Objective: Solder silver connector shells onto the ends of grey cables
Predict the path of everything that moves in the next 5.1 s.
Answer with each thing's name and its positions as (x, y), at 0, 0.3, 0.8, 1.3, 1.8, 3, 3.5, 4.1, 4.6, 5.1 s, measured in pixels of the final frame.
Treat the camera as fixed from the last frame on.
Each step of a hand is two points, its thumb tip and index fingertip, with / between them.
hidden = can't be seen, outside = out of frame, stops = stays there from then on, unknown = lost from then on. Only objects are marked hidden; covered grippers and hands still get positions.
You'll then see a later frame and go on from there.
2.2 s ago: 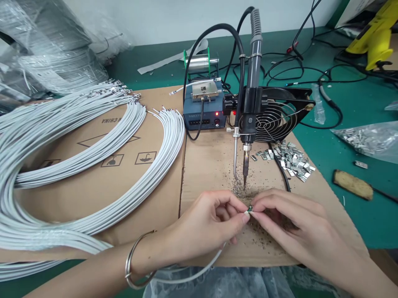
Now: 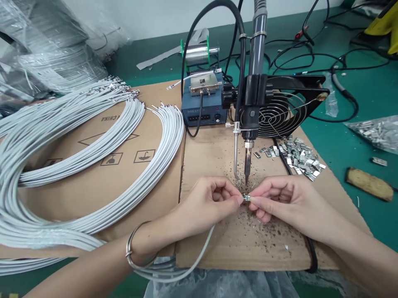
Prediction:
grey cable: (195, 264) (197, 259) (201, 264) (201, 268) (202, 267) (203, 252) (203, 251) (202, 251) (203, 251) (203, 256)
silver connector shell: (248, 198) (246, 192) (247, 199) (247, 200) (246, 201) (247, 188) (248, 188) stops
left hand: (246, 199)/(241, 205) (244, 194)/(240, 200) (247, 199)/(244, 205) (245, 202)/(244, 210) (244, 202)/(242, 210) (243, 190)/(239, 195) (244, 190)/(239, 194) (246, 193)/(241, 196) (245, 190)/(241, 196) (245, 193)/(242, 198)
right hand: (249, 201)/(250, 204) (247, 195)/(247, 195) (257, 202)/(248, 204) (257, 208)/(253, 217) (254, 210)/(248, 215) (249, 190)/(248, 191) (250, 189)/(250, 189) (249, 192)/(249, 189) (249, 192)/(249, 188) (250, 195)/(250, 194)

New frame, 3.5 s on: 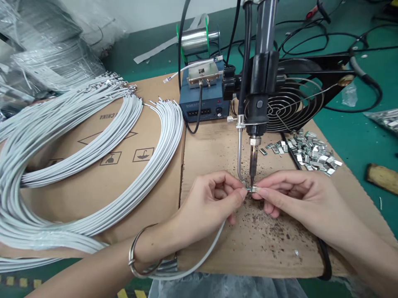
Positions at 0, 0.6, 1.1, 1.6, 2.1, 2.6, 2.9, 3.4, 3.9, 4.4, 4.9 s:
grey cable: (204, 259) (203, 259) (205, 259) (204, 264) (206, 286) (204, 287) (205, 287) (204, 283) (199, 277) (196, 264) (197, 261)
silver connector shell: (253, 190) (254, 190) (253, 190) (254, 193) (262, 219) (260, 220) (259, 219) (253, 209) (256, 205) (251, 192) (252, 190)
left hand: (249, 191)/(244, 196) (251, 194)/(246, 198) (251, 191)/(246, 198) (250, 195)/(247, 200) (265, 231)/(258, 228) (260, 230)/(260, 229) (259, 228)/(258, 226) (253, 213)/(251, 220) (256, 207)/(250, 214) (248, 191)/(244, 198) (250, 193)/(243, 198)
right hand: (255, 191)/(255, 191) (255, 193)/(254, 190) (255, 194)/(254, 189) (256, 197)/(256, 196) (279, 220)/(269, 222) (268, 218)/(257, 221) (275, 226)/(260, 229) (264, 220)/(254, 223) (258, 204)/(259, 206) (250, 199)/(254, 195) (252, 196)/(254, 193)

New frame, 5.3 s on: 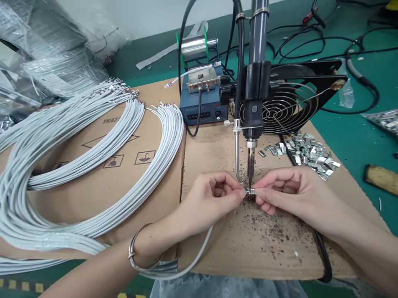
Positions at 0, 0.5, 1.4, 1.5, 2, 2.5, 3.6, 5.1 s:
grey cable: (197, 259) (196, 259) (194, 260) (194, 260) (196, 264) (201, 274) (200, 272) (192, 265)
silver connector shell: (251, 191) (251, 191) (252, 192) (250, 191) (251, 194) (258, 212) (255, 204) (250, 193)
left hand: (251, 194)/(241, 199) (251, 196)/(241, 198) (253, 198)/(242, 197) (252, 197)/(241, 198) (250, 198)/(246, 201) (254, 224)/(253, 223) (247, 209)/(256, 208) (238, 199)/(248, 196)
right hand: (250, 201)/(254, 193) (251, 196)/(253, 194) (250, 198)/(253, 196) (250, 198)/(252, 195) (250, 198)/(253, 198) (269, 211)/(256, 209) (255, 203)/(256, 206) (251, 202)/(253, 196)

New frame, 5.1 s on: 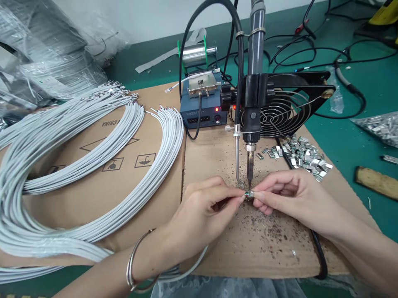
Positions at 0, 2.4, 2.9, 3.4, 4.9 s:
grey cable: (195, 266) hidden hidden hidden (194, 294)
silver connector shell: (250, 194) hidden hidden (267, 232) (258, 214)

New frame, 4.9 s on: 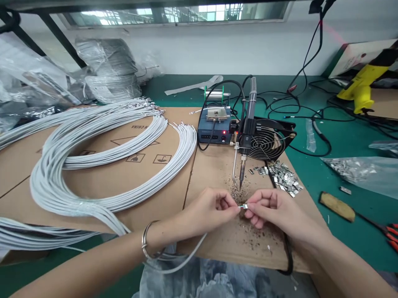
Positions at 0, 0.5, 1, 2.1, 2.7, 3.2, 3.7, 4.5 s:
grey cable: (190, 257) (193, 238) (194, 235) (193, 236) (195, 237) (198, 249) (232, 241) (233, 269)
silver connector shell: (244, 206) (242, 194) (241, 194) (241, 194) (241, 195) (251, 208) (245, 230) (246, 254)
left hand: (241, 210)/(238, 217) (238, 196)/(236, 201) (237, 195)/(236, 202) (236, 196)/(234, 202) (236, 197)/(236, 203) (246, 215)/(240, 220) (242, 245)/(230, 248) (242, 277)/(232, 281)
right hand: (243, 204)/(248, 210) (240, 193)/(243, 196) (241, 193)/(242, 197) (239, 193)/(241, 198) (240, 194)/(242, 198) (248, 205)/(250, 206) (233, 235)/(235, 242) (234, 257)/(236, 269)

